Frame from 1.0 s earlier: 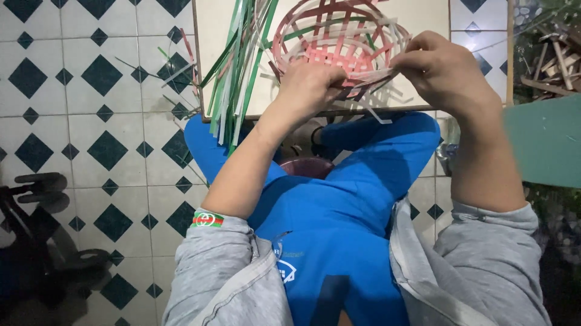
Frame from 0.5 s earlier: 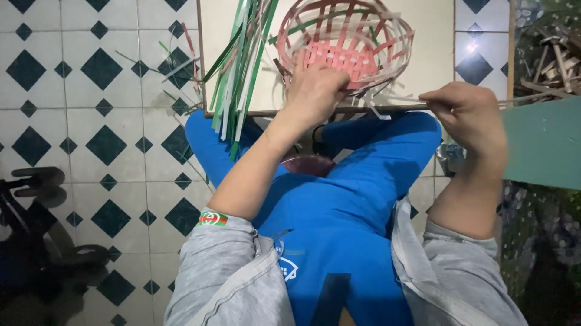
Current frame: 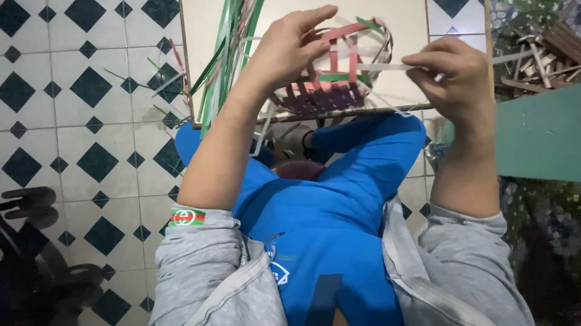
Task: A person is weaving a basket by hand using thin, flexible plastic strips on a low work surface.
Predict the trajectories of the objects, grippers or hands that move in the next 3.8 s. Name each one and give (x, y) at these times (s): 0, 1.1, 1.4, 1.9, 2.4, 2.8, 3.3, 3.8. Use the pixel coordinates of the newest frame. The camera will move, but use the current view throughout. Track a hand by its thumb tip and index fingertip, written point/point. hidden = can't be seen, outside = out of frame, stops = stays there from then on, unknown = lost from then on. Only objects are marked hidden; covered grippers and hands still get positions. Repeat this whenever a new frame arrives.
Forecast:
white plastic weaving strip: (399, 66) (414, 102) (368, 104) (346, 98) (337, 105) (344, 94) (325, 113) (295, 92)
left hand: (327, 43)/(334, 7) (314, 91)/(323, 99) (314, 110)/(311, 115) (315, 128)/(309, 129) (312, 123)/(308, 126) (327, 124)/(323, 115) (281, 98)/(262, 89) (283, 94)/(263, 66)
right hand: (406, 66)/(406, 58) (426, 98)/(424, 96) (372, 93)/(376, 103) (356, 93)/(359, 98) (344, 107)/(349, 112) (348, 84)/(348, 90) (329, 115)/(335, 116) (310, 111)/(307, 103)

